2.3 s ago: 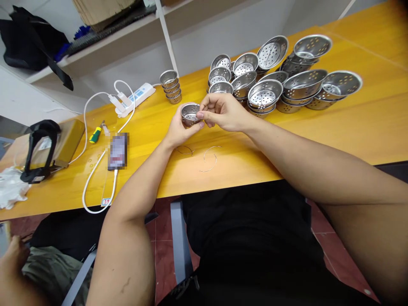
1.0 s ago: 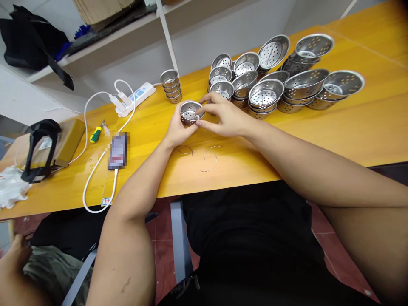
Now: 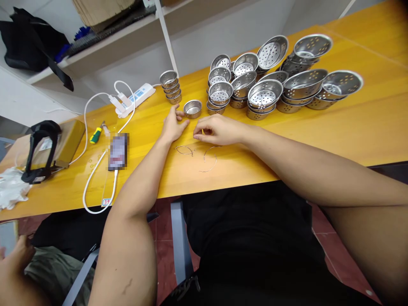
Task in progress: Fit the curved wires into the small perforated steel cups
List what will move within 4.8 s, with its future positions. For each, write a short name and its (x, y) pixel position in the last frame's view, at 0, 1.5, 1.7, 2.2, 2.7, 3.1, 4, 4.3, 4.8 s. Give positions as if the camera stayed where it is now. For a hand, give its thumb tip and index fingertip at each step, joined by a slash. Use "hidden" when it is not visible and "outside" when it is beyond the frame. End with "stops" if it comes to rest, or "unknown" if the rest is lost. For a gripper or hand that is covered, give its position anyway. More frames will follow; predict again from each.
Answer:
small perforated steel cup: (193, 109) (198, 98) stops
small perforated steel cup: (169, 79) (151, 103) (153, 106) (154, 105) (146, 101) (178, 109) (184, 115) (184, 112) (181, 112)
small perforated steel cup: (171, 87) (156, 110) (157, 114) (157, 113) (149, 109) (179, 116) (185, 122) (184, 120) (182, 120)
small perforated steel cup: (173, 93) (161, 115) (162, 119) (162, 118) (158, 115) stops
small perforated steel cup: (175, 99) (165, 120) (164, 123) (164, 122) (160, 122) stops
thin curved wire: (209, 149) (209, 149) (209, 149) (209, 149) (209, 149) (207, 148) (203, 145) (198, 132) (208, 105)
left hand: (187, 123)/(179, 104) (165, 111)/(149, 100) (165, 115)/(151, 102) (169, 107)/(152, 101) (163, 99)/(146, 97) (190, 115)/(178, 105) (196, 123)/(185, 111) (195, 124)/(184, 106) (197, 124)/(181, 102)
right hand: (195, 138)/(197, 140) (194, 137)/(194, 140) (195, 136)/(195, 139) (197, 137)/(197, 140) (204, 145)/(203, 143) (214, 147)/(212, 150) (212, 146)/(211, 147) (202, 137)/(198, 134) (195, 105)/(198, 102)

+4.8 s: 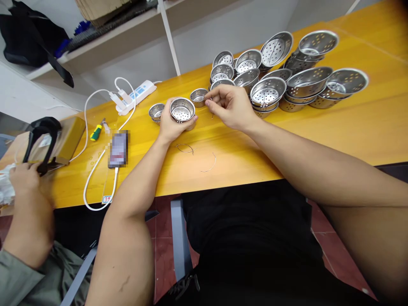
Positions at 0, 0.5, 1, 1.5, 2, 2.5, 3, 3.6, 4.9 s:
small perforated steel cup: (182, 110) (188, 109) (193, 109) (190, 111) (193, 112) (195, 113) (194, 112) (194, 112) (200, 113)
small perforated steel cup: (183, 118) (188, 119) (192, 119) (190, 120) (192, 122) (194, 122) (193, 122) (194, 122) (190, 119)
thin curved wire: (209, 103) (206, 97) (200, 99) (203, 97) (200, 102) (198, 103) (199, 111) (197, 114) hidden
left hand: (198, 122)/(182, 100) (202, 119)/(187, 98) (205, 122)/(191, 98) (204, 120)/(190, 100) (208, 127)/(193, 99) (205, 128)/(194, 103) (203, 128)/(197, 101) (202, 128)/(197, 102) (204, 132)/(193, 97)
right hand: (196, 102)/(199, 100) (195, 102)/(199, 95) (196, 104)/(195, 102) (195, 101)/(198, 96) (194, 111)/(195, 103) (191, 108)/(196, 106) (195, 114)/(203, 110) (195, 118)/(204, 114) (195, 130)/(184, 99)

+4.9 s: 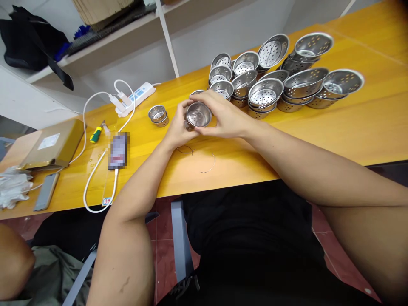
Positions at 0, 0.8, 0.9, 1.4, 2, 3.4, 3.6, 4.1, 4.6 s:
small perforated steel cup: (199, 115) (212, 123) stops
small perforated steel cup: (189, 120) (182, 112) (182, 112) (183, 111) (183, 111) (192, 113) (192, 113) (192, 113) (187, 113)
thin curved wire: (189, 148) (189, 148) (189, 148) (191, 144) (193, 141) (198, 103) (198, 103) (198, 104) (193, 108)
left hand: (203, 133)/(192, 98) (192, 125)/(177, 102) (192, 125)/(178, 103) (193, 123)/(179, 104) (194, 124)/(181, 103) (206, 129)/(193, 100) (205, 128)/(193, 101) (205, 129)/(192, 102) (194, 122)/(192, 104)
right hand: (195, 131)/(184, 100) (198, 134)/(188, 132) (189, 146)/(185, 142) (206, 145)/(206, 150) (204, 143)/(203, 147) (194, 109)/(194, 105) (197, 108)/(194, 103) (199, 107)/(193, 103) (191, 113)/(192, 112)

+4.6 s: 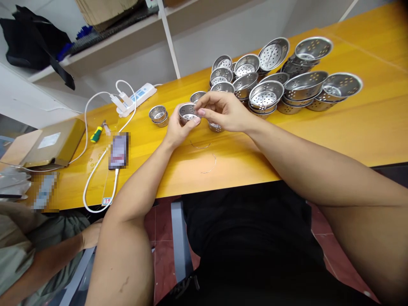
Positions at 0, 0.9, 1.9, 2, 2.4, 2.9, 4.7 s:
small perforated steel cup: (189, 114) (192, 113) (192, 114) (190, 115) (196, 118) stops
left hand: (195, 123)/(193, 105) (201, 125)/(194, 104) (200, 124)/(190, 107) (198, 126)/(188, 110) (201, 129)/(192, 106) (185, 110)/(176, 95) (170, 118)/(156, 106)
right hand: (192, 114)/(194, 113) (192, 117)/(197, 112) (198, 115)/(190, 108) (203, 104)/(194, 100) (203, 102)/(196, 95) (200, 141)/(198, 141) unknown

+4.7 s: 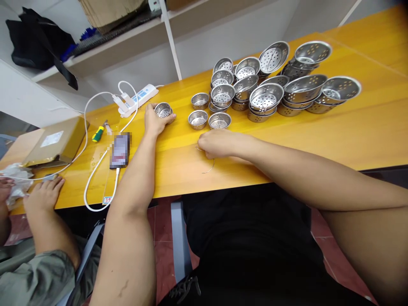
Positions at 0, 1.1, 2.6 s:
small perforated steel cup: (163, 110) (173, 109) (197, 116)
thin curved wire: hidden (193, 116) (199, 107)
left hand: (171, 119)/(157, 107) (187, 119)/(172, 99) (205, 134)/(193, 107)

